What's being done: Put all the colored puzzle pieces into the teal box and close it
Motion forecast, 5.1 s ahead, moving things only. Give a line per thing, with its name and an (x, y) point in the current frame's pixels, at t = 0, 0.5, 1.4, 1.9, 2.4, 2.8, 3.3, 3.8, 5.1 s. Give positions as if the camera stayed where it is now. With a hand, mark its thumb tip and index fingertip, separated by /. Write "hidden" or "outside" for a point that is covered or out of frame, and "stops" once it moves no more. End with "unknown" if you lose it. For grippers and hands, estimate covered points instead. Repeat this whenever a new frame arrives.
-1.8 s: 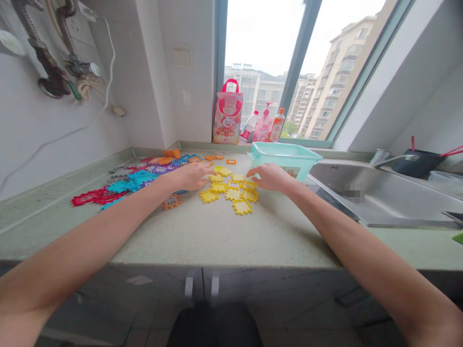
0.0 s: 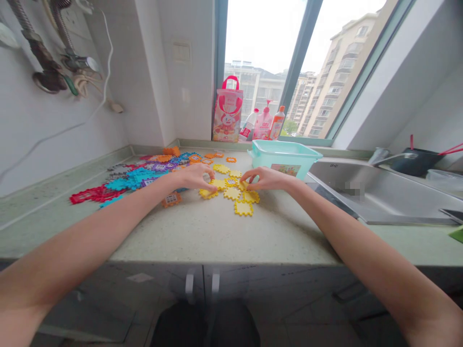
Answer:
yellow puzzle piece: (232, 193) (232, 193) (232, 193) (232, 193) (226, 192) (228, 189) (294, 132) hidden hidden
yellow puzzle piece: (218, 184) (217, 177) (244, 171) (232, 165) (225, 188) (228, 186) (294, 130) hidden hidden
yellow puzzle piece: (242, 184) (232, 180) (245, 173) (235, 167) (227, 190) (230, 188) (295, 133) hidden hidden
left hand: (215, 190)/(212, 183) (214, 184)/(211, 177) (227, 198)/(224, 189) (204, 168)/(201, 168) (205, 170)/(201, 166) (206, 169)/(203, 168) (205, 168)/(202, 166) (205, 169)/(202, 166) (200, 171)/(201, 165)
right hand: (249, 188)/(240, 185) (239, 186)/(236, 180) (244, 176)/(242, 168) (236, 174)/(234, 162) (227, 199)/(223, 189) (232, 194)/(224, 187) (291, 139)/(295, 130) (283, 150)/(287, 156) (230, 176)/(228, 173)

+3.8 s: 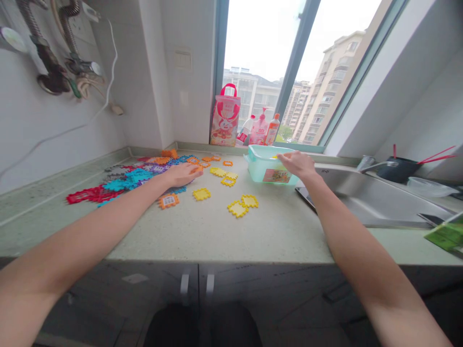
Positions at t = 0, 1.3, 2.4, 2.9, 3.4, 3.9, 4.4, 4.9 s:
yellow puzzle piece: (218, 172) (218, 172) (218, 172) (220, 183) stops
yellow puzzle frame piece: (228, 181) (228, 181) (228, 181) (228, 181) (228, 181) (236, 188) stops
left hand: (203, 172)/(200, 169) (197, 174)/(198, 168) (214, 185)/(215, 177) (218, 187)/(217, 183) (214, 185)/(214, 178) (216, 187)/(216, 183) stops
right hand: (278, 156)/(281, 161) (227, 179)/(225, 176) (230, 190)/(231, 189) (240, 191)/(235, 189) (241, 188)/(235, 181) (244, 182)/(233, 179) (238, 183)/(229, 174) (234, 189)/(234, 183)

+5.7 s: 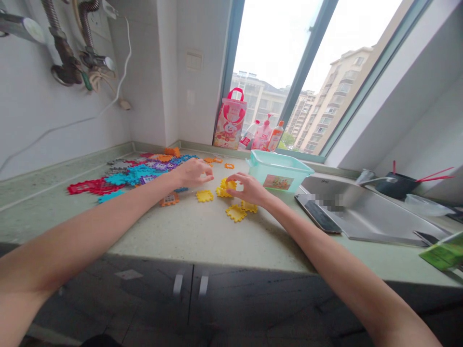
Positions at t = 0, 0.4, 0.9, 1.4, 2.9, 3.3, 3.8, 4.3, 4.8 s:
yellow puzzle frame piece: (250, 206) (250, 206) (250, 206) (250, 206) (250, 206) (249, 205) (252, 202) (243, 197) (235, 204)
yellow puzzle piece: (224, 191) (224, 191) (207, 186) (212, 195) hidden hidden hidden hidden hidden
yellow puzzle frame piece: (229, 186) (227, 189) (208, 184) (213, 194) hidden hidden hidden hidden hidden
left hand: (212, 178)/(211, 179) (208, 180)/(208, 183) (203, 174)/(201, 175) stops
right hand: (227, 191)/(225, 184) (223, 197)/(222, 190) (206, 195)/(204, 187) (212, 204)/(209, 195) (271, 159)/(266, 159) (244, 204)/(245, 195) (250, 208)/(246, 197) (240, 204)/(238, 193) (230, 213)/(229, 202)

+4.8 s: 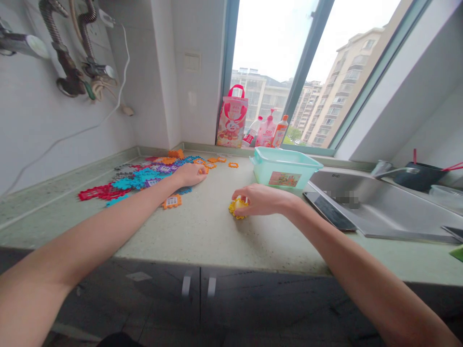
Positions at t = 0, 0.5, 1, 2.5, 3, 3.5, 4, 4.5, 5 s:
yellow puzzle frame piece: (239, 211) (243, 177) hidden hidden hidden hidden hidden hidden hidden
yellow puzzle frame piece: (239, 204) (243, 173) hidden hidden hidden hidden hidden hidden hidden
orange puzzle piece with white center: hidden hidden hidden hidden (151, 154) (191, 165) (239, 177) (230, 189) (232, 197)
left hand: (205, 176)/(204, 175) (206, 176)/(204, 175) (205, 176)/(204, 176) (181, 163)/(166, 161) (178, 165)/(162, 163) unknown
right hand: (235, 213)/(234, 202) (239, 183)/(234, 169) (286, 154)/(291, 148) (247, 179)/(240, 180) (246, 181)/(239, 180) (245, 182)/(238, 180) (245, 170)/(241, 162) (235, 190)/(229, 181) (240, 190)/(226, 185)

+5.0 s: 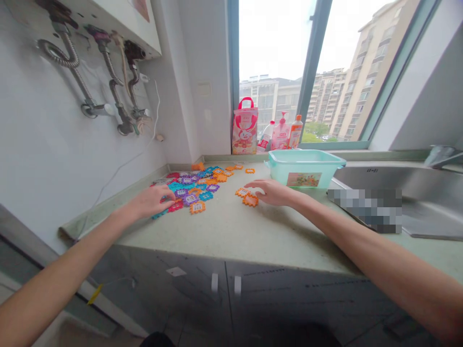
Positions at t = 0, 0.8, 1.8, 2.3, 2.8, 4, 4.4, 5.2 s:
orange puzzle piece with white window: (197, 207) (197, 207) (197, 207) (212, 221) (212, 234) (228, 206) stops
orange puzzle block: (198, 167) (198, 167) (198, 167) (198, 167) (198, 167) (198, 167) (198, 167) (206, 163)
orange puzzle piece: hidden (219, 199) (234, 190) (234, 190) (234, 190) (234, 190) (234, 190) hidden
blue puzzle piece: (206, 196) (206, 196) (225, 202) (194, 201) stops
purple puzzle piece with white window: (191, 200) hidden (206, 200) (212, 205) hidden hidden hidden (175, 207)
left hand: (176, 203)/(174, 205) (204, 189)/(208, 187) (215, 203)/(218, 200) (213, 203)/(218, 202) (210, 200)/(226, 196) (233, 195)/(232, 187) (210, 190)/(216, 179) (206, 164)/(199, 160)
right hand: (258, 194)/(243, 189) (252, 196)/(242, 193) (234, 220)/(221, 209) (227, 232)/(208, 220) (221, 240)/(212, 231) (242, 212)/(232, 210) stops

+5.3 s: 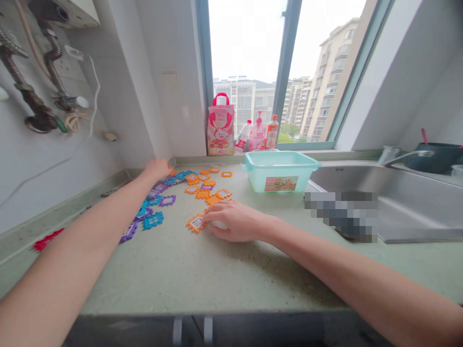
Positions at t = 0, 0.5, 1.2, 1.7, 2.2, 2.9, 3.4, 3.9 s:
orange puzzle block: (175, 168) (182, 165) (192, 175) hidden hidden hidden hidden hidden
left hand: (175, 170)/(168, 168) (184, 171)/(186, 168) (178, 180)/(184, 175) (176, 180)/(177, 177) (178, 178)/(177, 165) (134, 191)/(139, 185) (181, 183)/(195, 179) (195, 184)/(205, 176)

